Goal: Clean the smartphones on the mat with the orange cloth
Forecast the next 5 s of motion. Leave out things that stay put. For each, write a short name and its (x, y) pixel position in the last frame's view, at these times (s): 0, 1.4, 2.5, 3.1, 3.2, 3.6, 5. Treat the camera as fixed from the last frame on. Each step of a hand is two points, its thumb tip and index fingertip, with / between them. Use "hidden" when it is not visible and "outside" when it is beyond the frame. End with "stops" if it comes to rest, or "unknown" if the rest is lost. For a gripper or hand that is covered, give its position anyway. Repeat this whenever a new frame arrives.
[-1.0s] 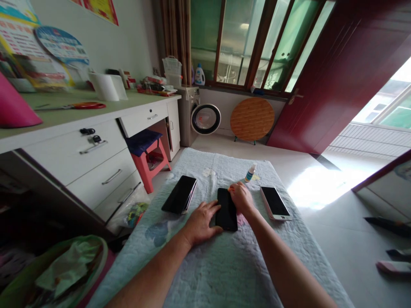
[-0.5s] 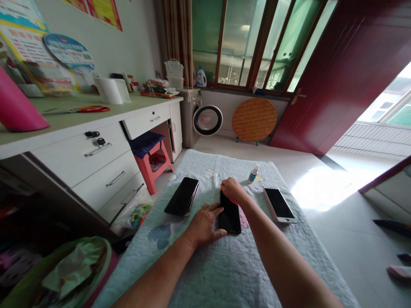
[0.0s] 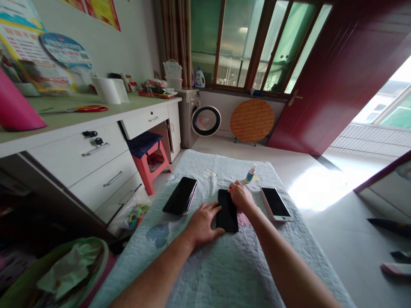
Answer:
black smartphone with a white label on its back: (227, 211) (226, 202) (227, 211) (227, 210) (227, 210) (227, 210) (225, 207)
orange cleaning cloth: (231, 192) hidden (238, 200) (234, 215) (245, 235) (258, 240) (245, 232)
left hand: (224, 233)/(223, 208) (222, 230)/(217, 193) (225, 231)/(225, 210) stops
right hand: (231, 189)/(230, 192) (221, 225)/(215, 228) (232, 188)/(231, 190) (236, 214)/(234, 217) (238, 224)/(235, 227) (247, 231)/(242, 233) (234, 213)/(234, 215)

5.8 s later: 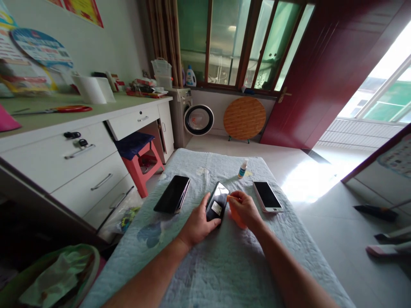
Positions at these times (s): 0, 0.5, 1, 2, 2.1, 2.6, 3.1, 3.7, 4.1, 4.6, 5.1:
black smartphone with a white label on its back: (217, 202) (217, 209) (220, 209) (219, 207) (219, 208) (219, 207) (220, 208) (219, 211) (219, 208) stops
orange cleaning cloth: (238, 218) (223, 200) (226, 196) (222, 214) (222, 208) (220, 209) (226, 197) (225, 191) stops
left hand: (218, 220)/(211, 194) (216, 230)/(215, 202) (221, 231)/(215, 212) (224, 228)/(214, 207) (224, 229)/(215, 209) (222, 227)/(214, 206) (220, 230)/(217, 206) stops
right hand: (228, 197)/(229, 200) (226, 204)/(221, 201) (228, 197)/(225, 199) (225, 216)/(220, 217) (224, 208)/(221, 209) (221, 211)/(218, 212) (227, 196)/(225, 196) (213, 187)/(211, 190) (224, 187)/(222, 188) (214, 186)/(212, 188) (227, 187)/(227, 190)

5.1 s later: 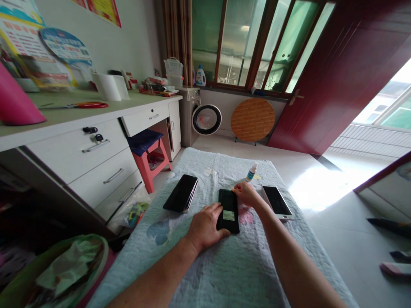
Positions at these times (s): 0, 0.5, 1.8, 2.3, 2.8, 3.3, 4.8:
orange cleaning cloth: (234, 191) (238, 210) (231, 210) (233, 205) (234, 201) (236, 197) hidden
right hand: (235, 190)/(234, 192) (240, 207)/(239, 210) (235, 210)/(231, 211) (230, 188)/(227, 189) (228, 187)/(226, 188) (237, 194)/(237, 199) (232, 191)/(230, 193)

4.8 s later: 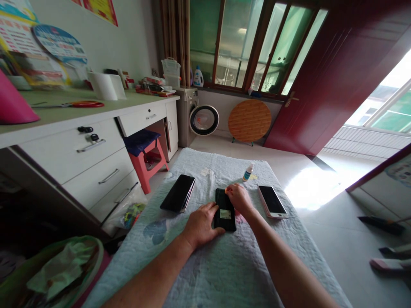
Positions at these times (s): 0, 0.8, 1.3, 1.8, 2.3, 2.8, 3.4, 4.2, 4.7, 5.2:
orange cleaning cloth: hidden hidden (218, 197) hidden hidden hidden hidden (224, 185) (226, 186) (227, 186)
left hand: (224, 231)/(222, 208) (225, 232)/(222, 210) (223, 232)/(222, 209) (226, 232)/(221, 209) (222, 231)/(211, 190) (222, 230)/(212, 190) (224, 231)/(222, 208) stops
right hand: (229, 191)/(226, 192) (221, 191)/(219, 192) (221, 198)/(217, 200) (218, 187)/(215, 190) (216, 210)/(213, 214) (216, 197)/(215, 201) (215, 188)/(214, 188) (224, 187)/(222, 186) (223, 189)/(219, 190) (229, 189)/(225, 190)

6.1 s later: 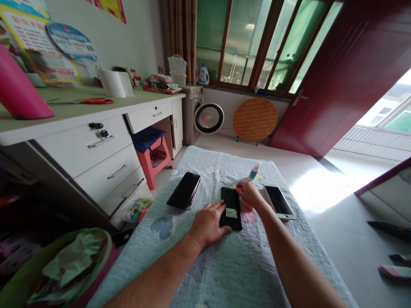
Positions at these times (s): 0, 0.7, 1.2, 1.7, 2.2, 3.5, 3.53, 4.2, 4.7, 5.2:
orange cleaning cloth: (246, 204) (258, 240) (243, 215) (228, 208) (241, 211) (242, 203) (243, 203) (246, 223) (253, 242) (250, 235)
right hand: (238, 190)/(236, 190) (243, 221)/(241, 224) (235, 190)/(232, 191) (229, 210)/(225, 212) (230, 188)/(228, 189) (235, 186)/(232, 188) (236, 187)/(233, 189) (242, 203)/(241, 205) (246, 221)/(244, 224) (241, 210)/(236, 209)

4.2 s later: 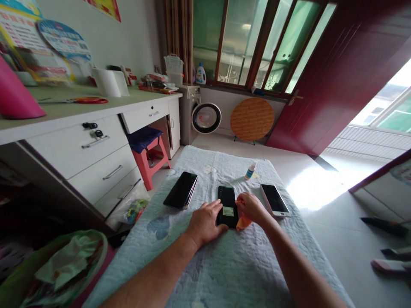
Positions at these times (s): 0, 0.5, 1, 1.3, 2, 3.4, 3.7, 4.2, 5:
black smartphone with a white label on its back: (227, 207) (227, 207) (228, 207) (227, 207) (226, 207) (225, 210) (224, 209) (227, 198) (226, 198)
orange cleaning cloth: (243, 221) (249, 239) (247, 233) (247, 232) (243, 232) (240, 234) (235, 222) (242, 242) (242, 242)
left hand: (226, 228)/(225, 206) (227, 228)/(223, 205) (226, 228)/(224, 206) (226, 228)/(223, 205) (226, 228)/(223, 205) (224, 227)/(221, 194) (227, 228)/(220, 192) (226, 225)/(223, 196) (222, 228)/(224, 200)
right hand: (239, 201)/(238, 203) (242, 220)/(240, 222) (238, 208)/(233, 207) (237, 208)/(232, 208) (233, 204)/(231, 207) (223, 206)/(220, 209) (220, 195)/(220, 201) (221, 223)/(217, 228) (223, 214)/(220, 217)

